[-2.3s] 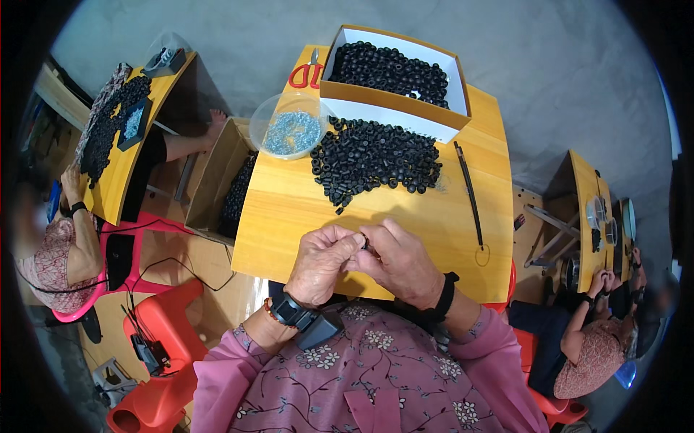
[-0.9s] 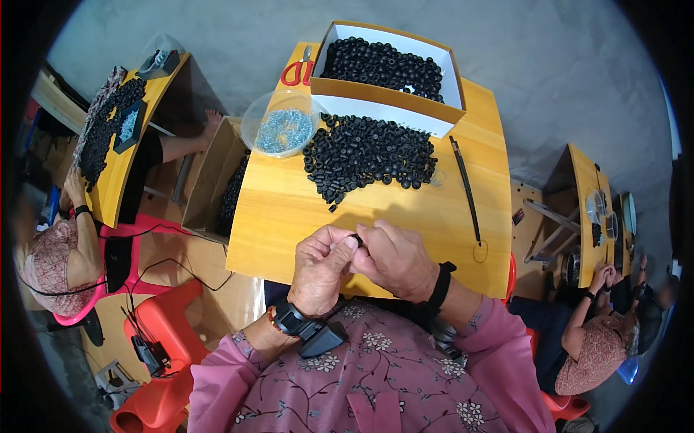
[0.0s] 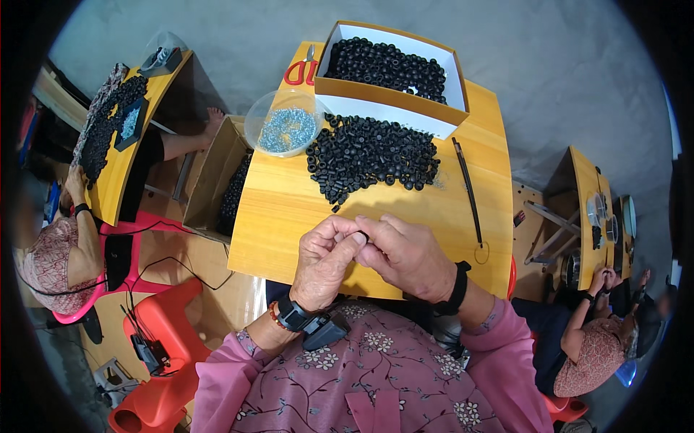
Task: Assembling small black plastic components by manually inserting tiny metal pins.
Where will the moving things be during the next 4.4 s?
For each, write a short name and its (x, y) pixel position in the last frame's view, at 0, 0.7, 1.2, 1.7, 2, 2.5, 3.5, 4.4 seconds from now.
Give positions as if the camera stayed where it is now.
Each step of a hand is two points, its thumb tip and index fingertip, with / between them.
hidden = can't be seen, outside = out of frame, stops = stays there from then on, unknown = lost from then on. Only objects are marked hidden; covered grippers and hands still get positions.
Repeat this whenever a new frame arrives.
black plastic wheel assembly: (363, 237) (365, 236) (364, 238) (354, 232) (356, 232) (356, 234) (349, 234) (349, 232)
left hand: (360, 236)/(364, 234) (355, 235)/(364, 235) (356, 235)/(363, 235) (349, 231)/(354, 235) (347, 230)/(355, 231) (347, 233)/(353, 230) (343, 234)/(347, 235) (351, 235)/(350, 232)
right hand: (363, 253)/(360, 221) (366, 254)/(362, 221) (365, 255)/(365, 225) (356, 252)/(352, 221) (356, 248)/(356, 219) (363, 253)/(359, 225) (359, 237)/(355, 234) (361, 238)/(360, 230)

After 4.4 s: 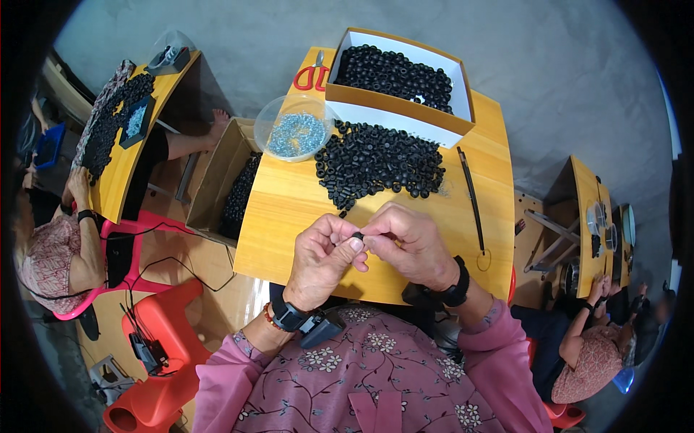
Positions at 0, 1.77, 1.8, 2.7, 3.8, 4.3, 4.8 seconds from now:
black plastic wheel assembly: (358, 237) (364, 233) (364, 234) (367, 238) (362, 239) (364, 245) (364, 251)
left hand: (359, 240)/(358, 237) (358, 231)/(362, 238) (358, 230)/(362, 238) (353, 226)/(368, 237) (352, 234)/(363, 237) (351, 237)/(370, 247) (357, 242)/(358, 256)
right hand: (369, 243)/(369, 236) (361, 254)/(364, 230) (360, 254)/(364, 230) (378, 240)/(375, 230) (368, 253)/(363, 227) (381, 243)/(365, 233) (371, 254)/(370, 246)

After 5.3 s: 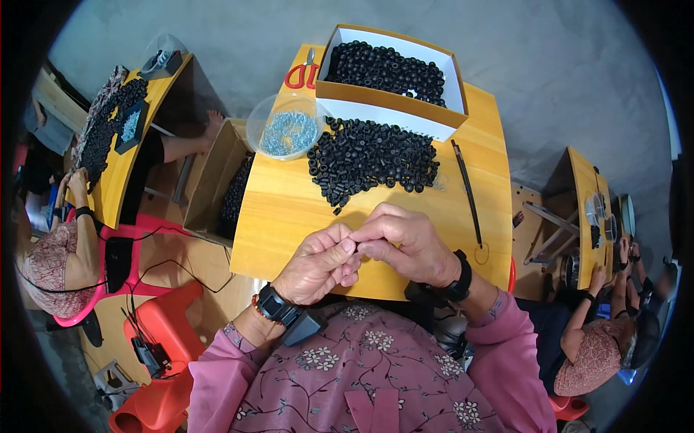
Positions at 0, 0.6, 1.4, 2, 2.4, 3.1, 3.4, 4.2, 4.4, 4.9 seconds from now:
black plastic wheel assembly: (356, 247) (358, 238) (354, 236) (369, 239) (367, 239) (363, 239) (370, 244) (367, 241) (365, 239) (361, 241)
left hand: (352, 238)/(353, 248) (346, 236)/(350, 238) (357, 241)/(358, 244) (350, 230)/(365, 237) (354, 235)/(366, 241) (358, 235)/(360, 247) (368, 241)/(368, 252) (351, 238)/(367, 244) (351, 234)/(364, 242) (353, 242)/(369, 245)
right hand: (364, 250)/(360, 241) (357, 259)/(359, 228) (356, 254)/(358, 227) (367, 250)/(368, 219) (363, 250)/(367, 224) (358, 258)/(372, 245) (364, 265)/(375, 249) (366, 254)/(365, 225) (366, 252)/(367, 223) (362, 257)/(364, 235)

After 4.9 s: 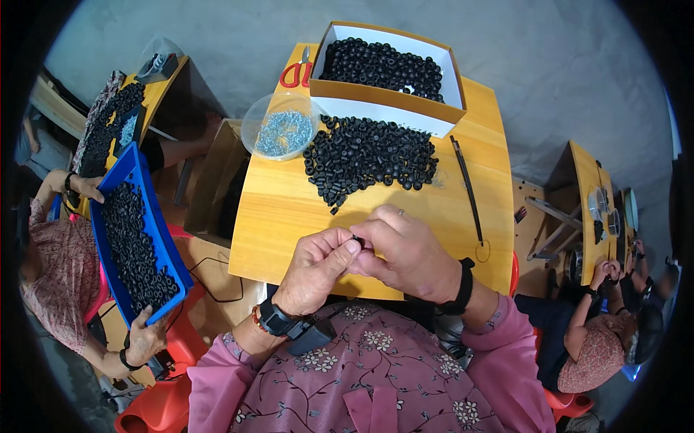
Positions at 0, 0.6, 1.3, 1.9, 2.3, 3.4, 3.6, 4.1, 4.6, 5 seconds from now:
black plastic wheel assembly: (358, 241) (353, 244) (344, 238) (356, 240) (357, 239) (359, 239) (357, 237) (353, 238) (356, 237) (358, 243)
left hand: (350, 242)/(366, 245) (344, 239)/(363, 242) (328, 232)/(358, 238) (345, 233)/(368, 246) (345, 237)/(358, 241) (355, 238)/(359, 245) (355, 239)/(354, 244) (349, 237)/(353, 243) (347, 234)/(356, 242) (351, 241)/(358, 249)
right hand: (359, 258)/(361, 235) (353, 262)/(355, 241) (345, 251)/(343, 229) (356, 258)/(363, 240) (369, 255)/(366, 230) (369, 241)/(365, 235) (366, 233)/(365, 234) (367, 240)/(361, 235) (367, 236)/(361, 230) (370, 243)/(364, 234)

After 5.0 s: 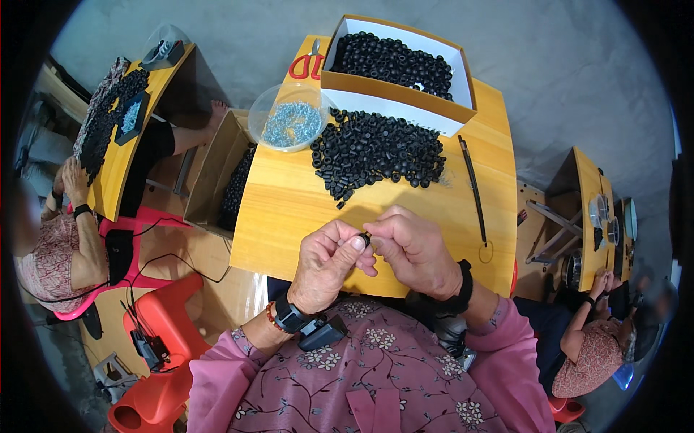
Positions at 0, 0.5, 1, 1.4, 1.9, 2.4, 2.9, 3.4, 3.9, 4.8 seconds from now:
black plastic wheel assembly: (364, 239) (364, 229) (361, 235) (348, 225) (288, 179) hidden hidden hidden hidden hidden
left hand: (358, 237)/(364, 245) (353, 227)/(360, 229) (348, 231)/(352, 236) (336, 221)/(346, 223) (274, 183)/(282, 177) (231, 173)/(231, 164) (340, 219)/(345, 197) (371, 203)/(384, 176) (367, 210)/(377, 200) (370, 216)/(378, 206)
right hand: (377, 240)/(371, 230) (359, 246)/(365, 217) (359, 247)/(362, 224) (358, 251)/(349, 217) (394, 259)/(392, 248) (403, 256)/(401, 247) (422, 243)/(423, 237) (417, 250)/(419, 236) (475, 190)/(474, 181) (450, 213)/(452, 208)

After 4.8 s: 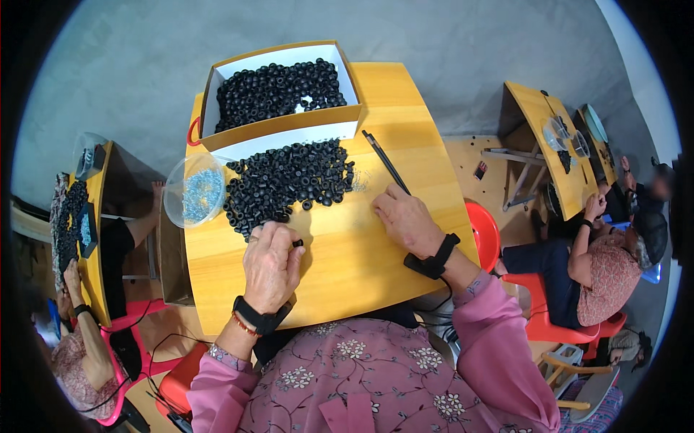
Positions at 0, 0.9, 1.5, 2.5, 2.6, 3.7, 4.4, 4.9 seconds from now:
round black plastic cap: (297, 244) (288, 271) stops
small black plastic insert: hidden (285, 233) (285, 233) (285, 233) (285, 233) (290, 262) (287, 260) (281, 267)
left hand: (293, 251)/(293, 241) (286, 273)/(286, 256) (279, 277)/(281, 266) (277, 276)/(279, 266) (279, 276)/(280, 267) (273, 274)/(275, 264) (276, 275)/(277, 264) (280, 275)/(280, 265)
right hand: (379, 211)/(380, 205) (346, 246)/(341, 238) (295, 275)/(288, 272) (293, 277)/(284, 272) (294, 276)/(285, 271) (298, 262)/(287, 257) (296, 261)/(289, 254) (292, 269)/(285, 262)

